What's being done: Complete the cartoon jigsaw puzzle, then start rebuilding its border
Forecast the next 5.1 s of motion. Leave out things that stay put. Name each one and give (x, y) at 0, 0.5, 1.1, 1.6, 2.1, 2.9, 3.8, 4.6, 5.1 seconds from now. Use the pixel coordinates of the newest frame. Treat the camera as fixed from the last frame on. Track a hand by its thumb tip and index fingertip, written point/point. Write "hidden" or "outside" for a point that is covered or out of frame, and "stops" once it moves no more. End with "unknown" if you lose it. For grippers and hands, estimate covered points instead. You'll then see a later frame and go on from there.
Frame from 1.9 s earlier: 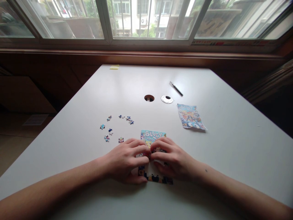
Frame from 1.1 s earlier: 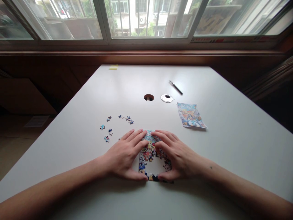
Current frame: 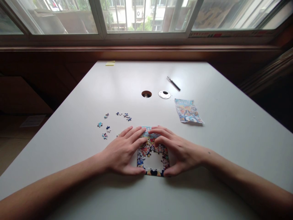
pink and orange jigsaw piece: (119, 137) (119, 137) (119, 137) (146, 153) (154, 153) (153, 153) hidden hidden hidden
left hand: (144, 175)/(150, 139) (108, 124)/(111, 124) (118, 140)/(119, 137) (146, 154)/(146, 149) (152, 156)/(155, 153) (151, 155)/(154, 155) (109, 126)/(109, 128) (99, 120)/(101, 121) (104, 121)/(110, 118)
right hand: (167, 174)/(154, 146) (174, 125)/(171, 130) (173, 122)/(174, 123) (164, 137)/(161, 139) (161, 148)/(156, 149) (160, 147)/(156, 149) (164, 139)/(161, 141) (167, 132)/(163, 132) (166, 131)/(163, 131)

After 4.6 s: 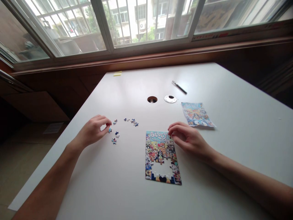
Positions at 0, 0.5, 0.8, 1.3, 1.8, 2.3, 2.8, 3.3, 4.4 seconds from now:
small blue and cream jigsaw piece: (115, 122) (116, 122) (116, 123) (117, 128) (120, 125) (166, 154) (170, 160) hidden hidden
left hand: (109, 126)/(111, 127) (114, 127)/(118, 124) (114, 127)/(118, 126) (117, 129)/(120, 130) (119, 127)/(120, 126) (164, 157)/(171, 157) (166, 160)/(174, 163) (168, 166)/(173, 166) (158, 165)/(168, 164)
right hand: (174, 136)/(171, 137) (174, 136)/(170, 136) (174, 137)/(171, 137) (175, 137)/(170, 137) (175, 137)/(170, 136) (175, 137)/(171, 137) (170, 142)/(168, 143) stops

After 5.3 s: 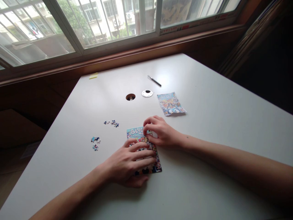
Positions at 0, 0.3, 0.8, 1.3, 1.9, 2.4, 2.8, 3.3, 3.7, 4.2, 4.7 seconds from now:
left hand: (145, 175)/(158, 161) (146, 176)/(159, 160) (111, 139)/(110, 141) (84, 134)/(83, 135) (88, 139)/(94, 138) (89, 139)/(94, 138) (89, 139)/(94, 139) (89, 140)/(94, 139) (91, 145)/(95, 144) (94, 148)/(97, 147) (89, 139)/(91, 138)

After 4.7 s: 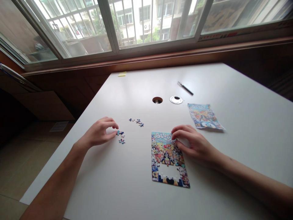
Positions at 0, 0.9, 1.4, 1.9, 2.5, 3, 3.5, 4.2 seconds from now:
dark blue jigsaw piece: (141, 124) (141, 131) (139, 136) (138, 140) stops
navy and white jigsaw piece: (138, 121) (138, 121) (138, 121) (138, 121) (138, 121) (138, 121) (135, 132) (133, 135)
left hand: (116, 131)/(117, 131) (138, 145)/(143, 135) (135, 143)/(140, 142) (136, 141)/(137, 140) (134, 142)/(135, 139) (124, 134)/(131, 130) (130, 134)/(137, 134) (130, 135)/(132, 135)

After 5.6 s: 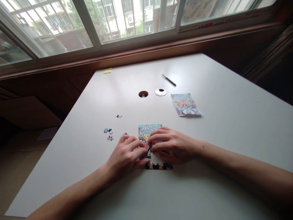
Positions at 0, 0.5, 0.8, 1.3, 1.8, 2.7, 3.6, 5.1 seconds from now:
pink and blue jigsaw piece: (110, 138) (110, 138) (110, 138) (110, 138) (110, 138) (110, 138) (112, 137) (155, 155)
left hand: (149, 158)/(146, 153) (148, 156)/(146, 157) (148, 156)/(148, 157) (151, 163)/(151, 157) (111, 126)/(113, 126) (119, 134)/(122, 131) (109, 138)/(110, 140) (151, 160)/(158, 159)
right hand: (162, 155)/(152, 153) (161, 155)/(153, 154) (161, 156)/(153, 155) (160, 154)/(153, 154) (163, 127)/(160, 128) (162, 129)/(160, 130) (162, 131)/(160, 130) (157, 142)/(155, 143)

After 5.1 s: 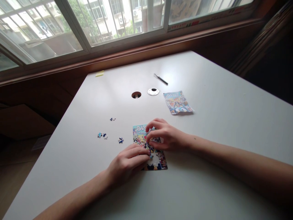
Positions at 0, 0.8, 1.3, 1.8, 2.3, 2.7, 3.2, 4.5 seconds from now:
dark blue jigsaw piece: (121, 141) (121, 141) (121, 141) (121, 141) (123, 142) (153, 155) (154, 155) hidden
left hand: (146, 162)/(152, 160) (139, 162)/(150, 159) (141, 163)/(151, 157) (114, 141)/(116, 136) (120, 143)/(122, 140) (154, 158)/(156, 154) (152, 156)/(156, 156) (94, 128)/(98, 125)
right hand: (151, 143)/(149, 143) (151, 143)/(149, 144) (151, 142)/(149, 143) (152, 142)/(149, 144) (151, 141)/(148, 140) (151, 139)/(148, 139) (151, 139)/(148, 139) (153, 130)/(149, 132)

